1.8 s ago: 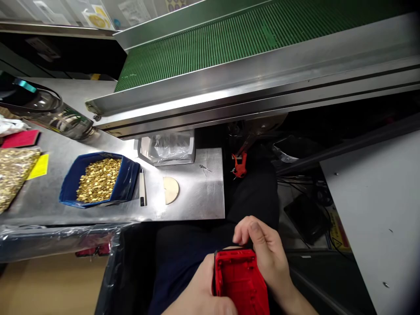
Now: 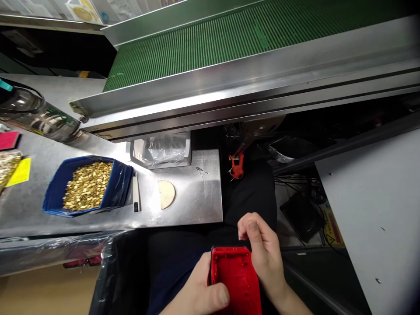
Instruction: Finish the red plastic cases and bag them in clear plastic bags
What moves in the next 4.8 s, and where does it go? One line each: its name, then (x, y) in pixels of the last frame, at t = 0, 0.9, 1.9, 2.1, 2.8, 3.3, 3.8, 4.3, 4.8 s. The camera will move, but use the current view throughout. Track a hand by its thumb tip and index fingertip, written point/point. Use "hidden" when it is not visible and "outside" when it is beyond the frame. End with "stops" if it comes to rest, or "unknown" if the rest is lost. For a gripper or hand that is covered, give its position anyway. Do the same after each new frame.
red plastic case with black trim: (235, 282) (209, 293) (210, 293) (210, 294) (209, 290) (209, 292) (210, 294) (187, 268) (182, 261)
small metal nail clipper: (201, 170) (199, 174) (205, 259) (206, 261) (210, 255) (202, 261) (213, 209) (188, 185) (187, 185)
left hand: (229, 293)/(245, 257) (189, 303)/(215, 242) (206, 288)/(224, 260) (208, 293)/(226, 259) (204, 284)/(224, 262) (202, 281)/(223, 268) (202, 289)/(225, 266) (180, 270)/(193, 228) (183, 248)/(180, 227)
right hand: (248, 223)/(244, 239) (202, 180)/(205, 175) (216, 271)/(206, 260) (217, 273)/(207, 260) (219, 267)/(211, 256) (215, 269)/(205, 255) (216, 217)/(213, 209) (190, 190)/(191, 179) (188, 205)/(188, 199)

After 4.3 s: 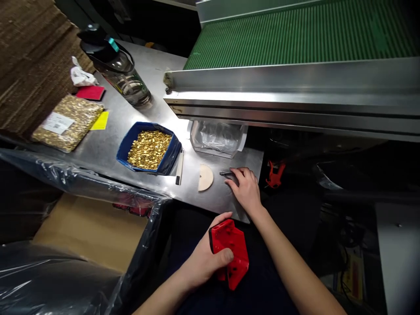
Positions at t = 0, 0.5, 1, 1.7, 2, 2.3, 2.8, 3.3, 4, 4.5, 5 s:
red plastic case with black trim: (230, 252) (220, 242) (230, 256) (249, 244) (249, 243) (240, 242) (243, 239) (237, 237) (241, 252) (248, 238) hidden
left hand: (233, 253)/(231, 216) (229, 233)/(217, 210) (230, 233)/(227, 212) (246, 227)/(247, 211) (251, 247)/(257, 229) (235, 221)/(250, 228) (249, 246)/(250, 223) (231, 212)/(243, 212) (240, 220)/(252, 222) (259, 282)/(239, 207) (205, 219)/(219, 205)
right hand: (228, 180)/(230, 169) (231, 194)/(230, 188) (236, 297)/(235, 284) (248, 256)/(242, 256) (246, 250)/(238, 239) (238, 251)/(232, 245) (273, 226)/(247, 231) (238, 257)/(237, 261) (238, 244)/(231, 245) (258, 223)/(249, 225) unknown

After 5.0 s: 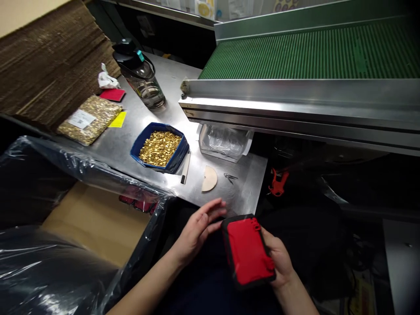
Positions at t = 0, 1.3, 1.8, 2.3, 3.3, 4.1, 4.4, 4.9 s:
red plastic case with black trim: hidden (204, 242) (207, 244) (206, 239) (207, 239) (208, 236) (207, 236) (206, 234)
beige half-round pad: (209, 179) (206, 253) (221, 252) (218, 234) (214, 247) (219, 239) (222, 239) (218, 229)
left hand: (208, 213)/(221, 203) (196, 215)/(210, 218) (200, 214)/(211, 218) (202, 212)/(212, 216) stops

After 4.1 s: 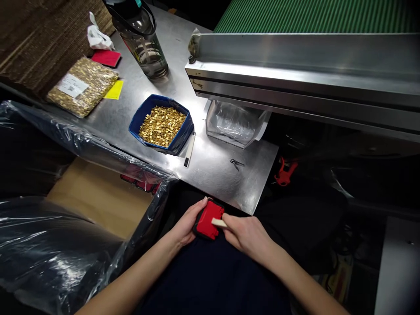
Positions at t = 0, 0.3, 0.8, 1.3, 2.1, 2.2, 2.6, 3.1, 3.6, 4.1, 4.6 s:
red plastic case with black trim: (209, 220) (208, 220) (207, 217) (207, 218) (203, 221) (204, 219) (203, 219) (205, 223) (205, 224) (207, 222) (221, 233)
beige half-round pad: (220, 223) (223, 223) (219, 214) (213, 217) (212, 171) stops
orange air blow gun: (285, 172) (285, 172) (285, 172) (285, 172) (285, 172) (285, 172) (283, 177) (264, 239) (248, 238) (256, 241) (275, 232)
left hand: (208, 198)/(214, 202) (206, 198)/(214, 203) (206, 197)/(213, 203) (205, 198)/(213, 203) (198, 200)/(208, 197) (199, 200)/(210, 195) (196, 200)/(210, 196) (199, 204)/(209, 196) (202, 206)/(209, 198) (216, 225)/(211, 199) (228, 254)/(221, 199)
right hand: (222, 228)/(223, 228) (226, 227)/(225, 228) (224, 226)/(223, 226) (221, 224)/(222, 225) (275, 175)/(269, 170) (288, 177)/(278, 168) (287, 174)/(277, 166) (268, 240)/(265, 225) (258, 244)/(260, 238) (266, 249)/(269, 245) (285, 236)/(293, 239)

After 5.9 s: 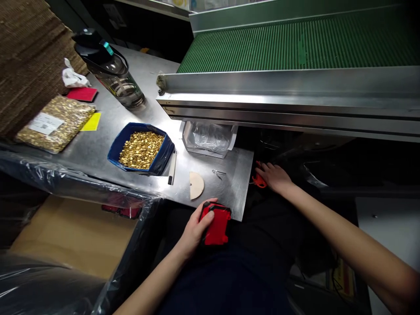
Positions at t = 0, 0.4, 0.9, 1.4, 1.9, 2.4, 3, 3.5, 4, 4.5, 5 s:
red plastic case with black trim: (216, 224) (230, 207) (225, 204) (227, 200) (226, 204) stops
clear plastic bag: hidden hidden hidden hidden (210, 138) (218, 166) (241, 195) (232, 201) (230, 208) (225, 201) (204, 213)
left hand: (213, 211)/(216, 201) (234, 204)/(228, 193) (221, 192)/(217, 188) (214, 185)/(210, 182) (212, 144)/(212, 147) (209, 167)/(204, 172) (238, 196)/(236, 194) (234, 197)/(220, 200) (222, 196)/(215, 190) (211, 207)/(215, 203) (196, 200)/(186, 200)
right hand: (265, 175)/(258, 170) (261, 175)/(258, 167) (266, 173)/(260, 163) (292, 188)/(288, 183) (290, 184)/(286, 180) (260, 189)/(256, 183) (232, 193)/(229, 196) (230, 201)/(231, 201) (233, 205)/(247, 219) (235, 191)/(236, 200) (228, 219)/(226, 225)

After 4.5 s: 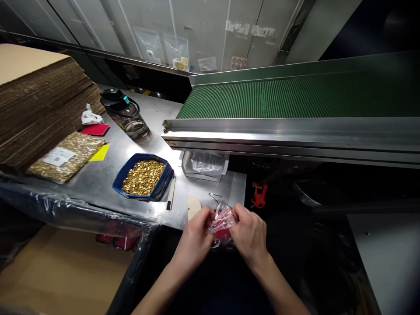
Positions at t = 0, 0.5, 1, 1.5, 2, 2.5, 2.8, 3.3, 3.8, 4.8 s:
red plastic case with black trim: (222, 227) (223, 227) (250, 219) (235, 245) (235, 243) (242, 240) (246, 239) (243, 237) (241, 239) (244, 236)
clear plastic bag: (222, 224) (203, 238) (214, 233) (228, 220) (231, 218) (235, 221) (237, 218) (230, 222) (232, 222) (238, 224)
left hand: (210, 231)/(213, 226) (196, 224)/(186, 225) (208, 219)/(200, 219) (218, 221)/(217, 212) (223, 226)/(228, 227) (221, 225)/(224, 228) (229, 227)/(231, 230) (222, 229)/(226, 230) (224, 229)/(226, 233) (237, 237)/(240, 234)
right hand: (231, 214)/(233, 223) (227, 244)/(226, 251) (254, 232)/(252, 230) (243, 261)/(240, 256) (243, 259)/(241, 255) (247, 254)/(246, 254) (247, 251)/(248, 254) (249, 244)/(247, 250) (246, 255)/(246, 256) (243, 245)/(244, 244)

